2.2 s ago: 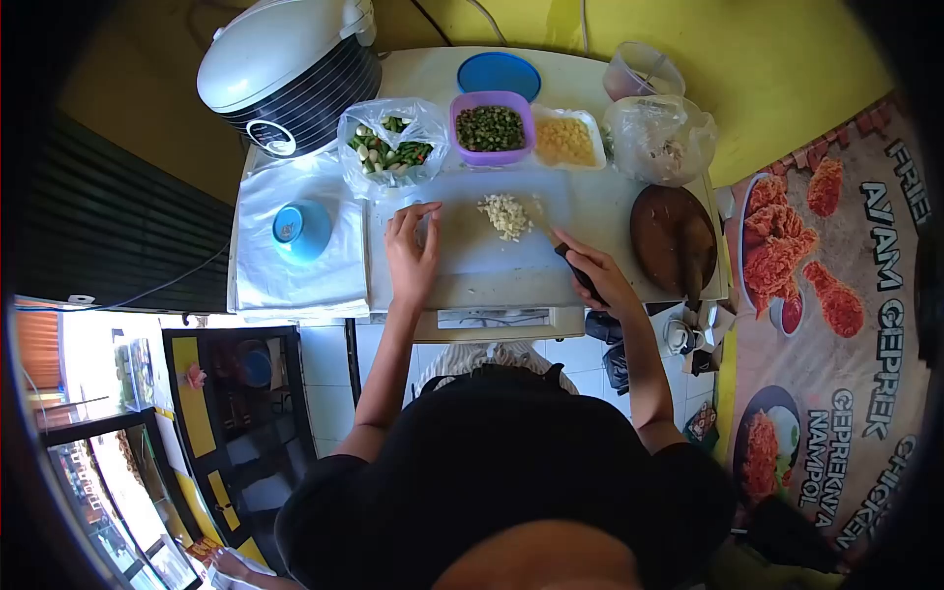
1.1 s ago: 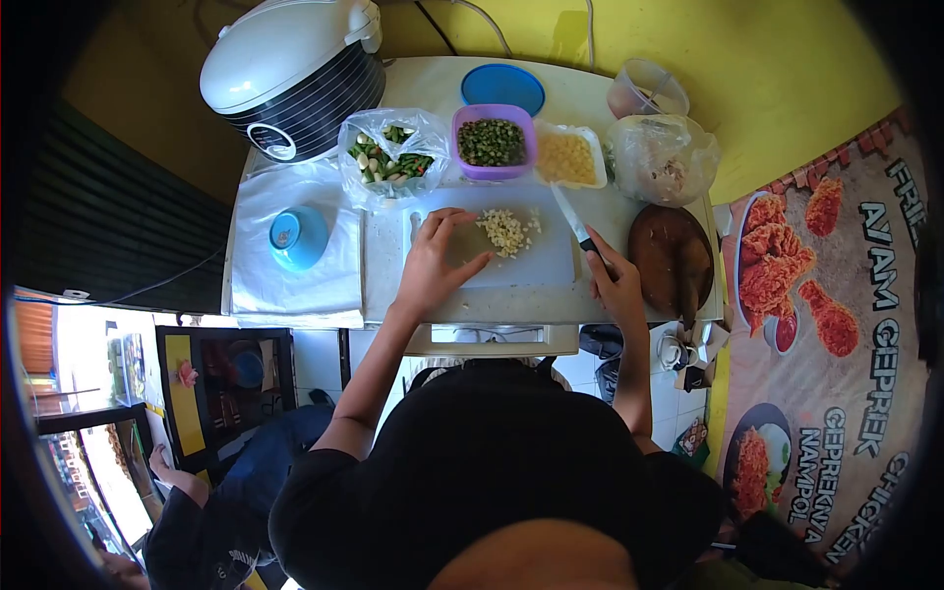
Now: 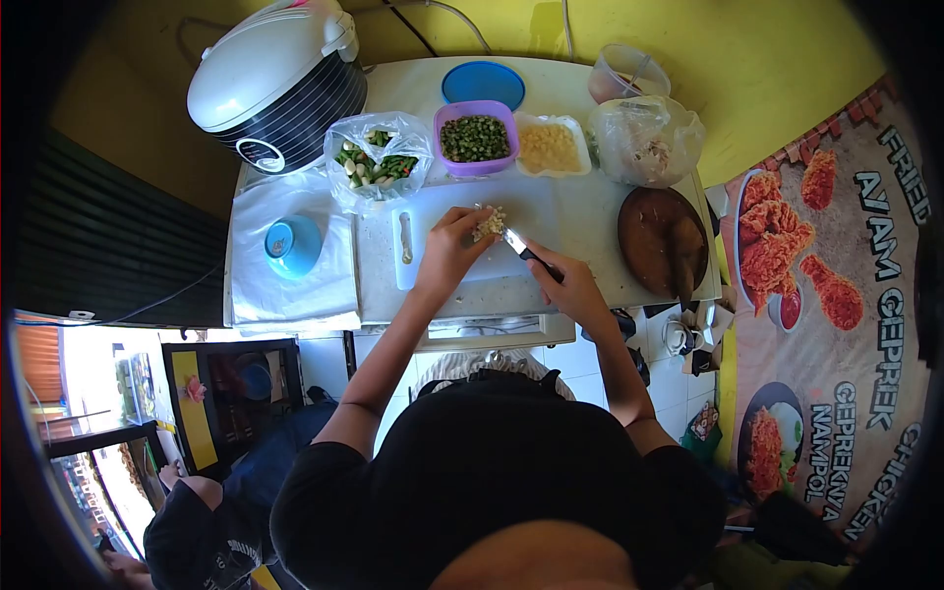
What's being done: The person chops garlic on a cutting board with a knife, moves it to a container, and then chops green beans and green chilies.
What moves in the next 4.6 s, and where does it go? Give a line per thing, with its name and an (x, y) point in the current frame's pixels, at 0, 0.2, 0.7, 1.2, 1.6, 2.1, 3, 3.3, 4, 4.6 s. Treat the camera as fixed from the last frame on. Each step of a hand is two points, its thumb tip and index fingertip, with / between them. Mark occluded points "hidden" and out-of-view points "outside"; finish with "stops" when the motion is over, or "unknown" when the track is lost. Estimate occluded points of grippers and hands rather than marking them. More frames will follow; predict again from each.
black-handled kitchen knife: (519, 246) (521, 245) (557, 204) (598, 200) (605, 219) (589, 188) (579, 179) (568, 187) (539, 240) (519, 261)
pile of chopped garlic: (490, 223) (491, 221) (522, 171) (549, 150) stops
left hand: (493, 240)/(490, 210) (493, 238)/(489, 210) (526, 189)/(525, 162) (549, 175)/(550, 151) (550, 187)/(556, 160) (552, 180)/(556, 129) (519, 110)/(529, 120) (549, 155)/(535, 110) (470, 258)/(453, 214) (486, 243)/(483, 219)
right hand: (533, 267)/(523, 236) (531, 266)/(523, 236) (565, 226)/(557, 192) (601, 214)/(598, 185) (611, 243)/(608, 211) (593, 214)/(593, 188) (579, 202)/(580, 175) (575, 208)/(570, 184) (547, 253)/(539, 234) (525, 272)/(520, 252)

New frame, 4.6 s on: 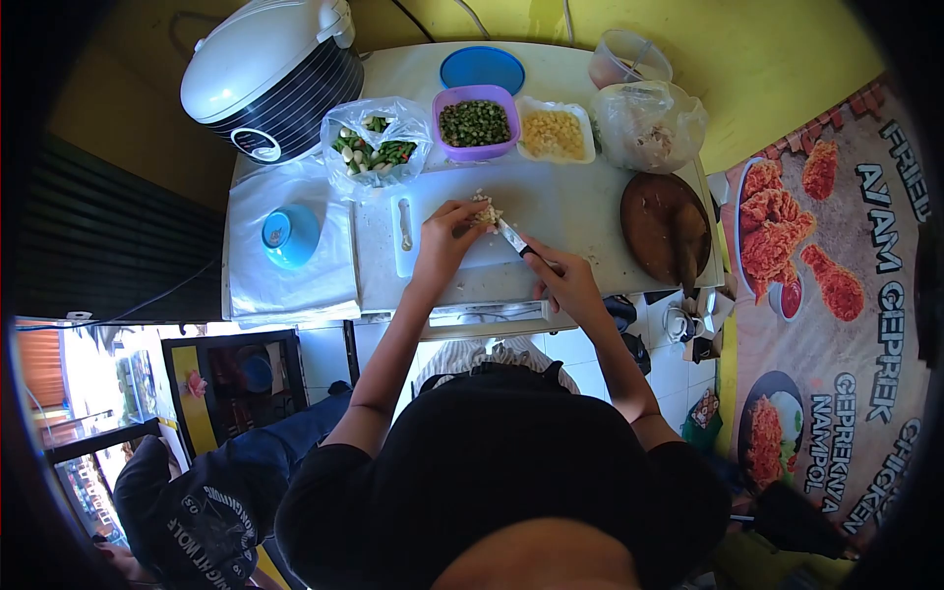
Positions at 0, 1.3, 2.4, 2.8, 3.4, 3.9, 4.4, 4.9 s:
black-handled kitchen knife: (521, 246) (587, 169) (585, 158) (543, 201) (495, 255) (516, 205) (551, 249) (518, 262)
left hand: (487, 228)/(484, 205) (562, 153)/(563, 84) (542, 143)/(546, 113) (488, 163)/(476, 142) (409, 212)/(410, 200) (429, 222)/(421, 204) (464, 233)/(455, 199) (490, 237)/(486, 206)
right hand: (527, 258)/(522, 237) (598, 185)/(591, 166) (591, 178)/(589, 157) (553, 220)/(548, 195) (516, 276)/(502, 249) (532, 222)/(518, 198) (560, 270)/(556, 243) (521, 281)/(518, 249)

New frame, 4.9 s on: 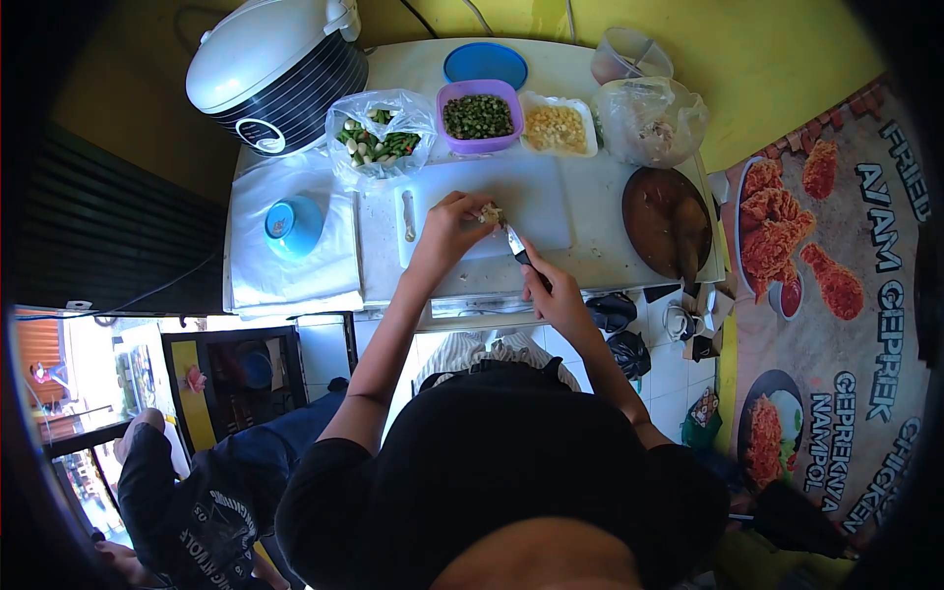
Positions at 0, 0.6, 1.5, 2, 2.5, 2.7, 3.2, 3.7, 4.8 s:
black-handled kitchen knife: (521, 254) (527, 234) (599, 164) (583, 164) (574, 170) (571, 179) (532, 237) (524, 245) (589, 200)
left hand: (494, 228)/(489, 198) (497, 210)/(497, 194) (547, 120)/(549, 105) (557, 100)/(559, 99) (557, 122)/(554, 115) (509, 151)/(508, 138) (490, 237)/(482, 199) (493, 225)/(492, 203) (545, 125)/(547, 114)
right hand: (524, 273)/(521, 240) (534, 258)/(530, 223) (607, 192)/(605, 167) (589, 179)/(584, 161) (585, 184)/(577, 166) (579, 199)/(574, 179) (543, 254)/(539, 232) (535, 263)/(529, 240) (601, 225)/(596, 202)

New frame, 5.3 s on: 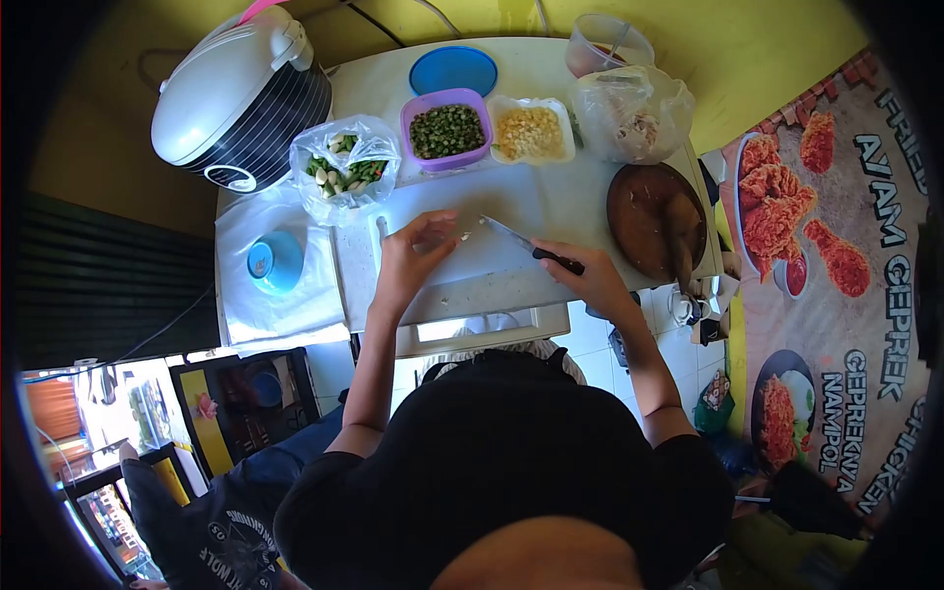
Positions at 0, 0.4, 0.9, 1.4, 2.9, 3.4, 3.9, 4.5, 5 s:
black-handled kitchen knife: (529, 246) (507, 266) (570, 168) (564, 201) (431, 160) (499, 223) (498, 248) (489, 251) (516, 245)
green chili: hidden hidden hidden hidden (357, 159) (430, 222) (450, 230) stops
left hand: (453, 240)/(451, 215) (460, 240)/(457, 217) (523, 136)/(520, 117) (503, 200)/(505, 182) (363, 159)/(358, 152) (423, 230)/(417, 221) (448, 239)/(442, 230) stops
right hand: (546, 267)/(537, 242) (521, 282)/(512, 260) (580, 193)/(581, 164) (570, 226)/(569, 196) (447, 181)/(430, 154) (512, 242)/(500, 210) (507, 268)/(499, 234) (499, 271)/(493, 240) (520, 261)/(511, 231)

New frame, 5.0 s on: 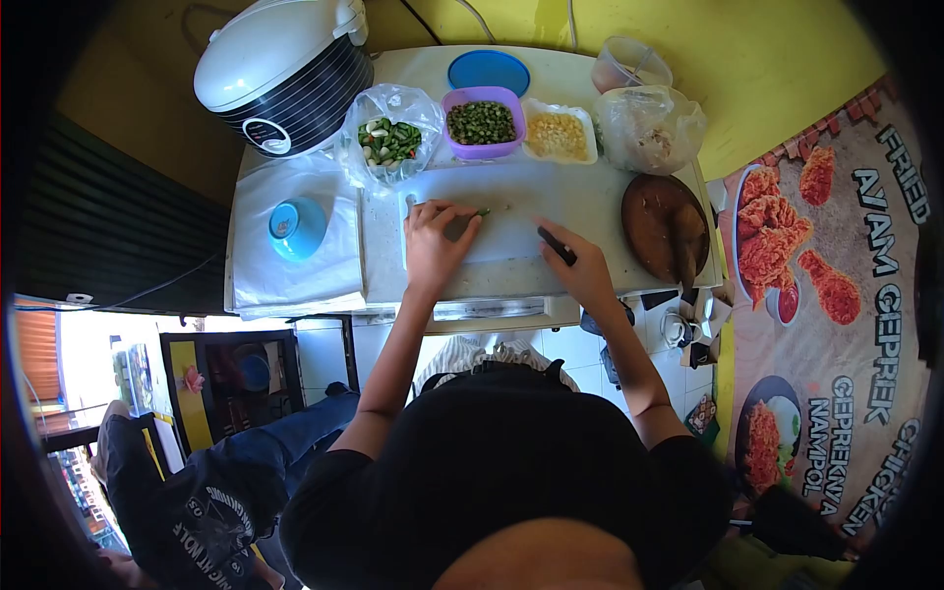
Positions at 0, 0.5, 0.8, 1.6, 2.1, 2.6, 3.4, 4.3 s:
black-handled kitchen knife: (541, 232) (509, 195) (678, 116) (520, 230) (517, 234) (503, 226) stops
right hand: (543, 248)/(537, 219) (512, 212)/(519, 199) (662, 136)/(662, 129) (531, 250)/(521, 215) (528, 260)/(518, 222) (517, 257)/(507, 219) stops

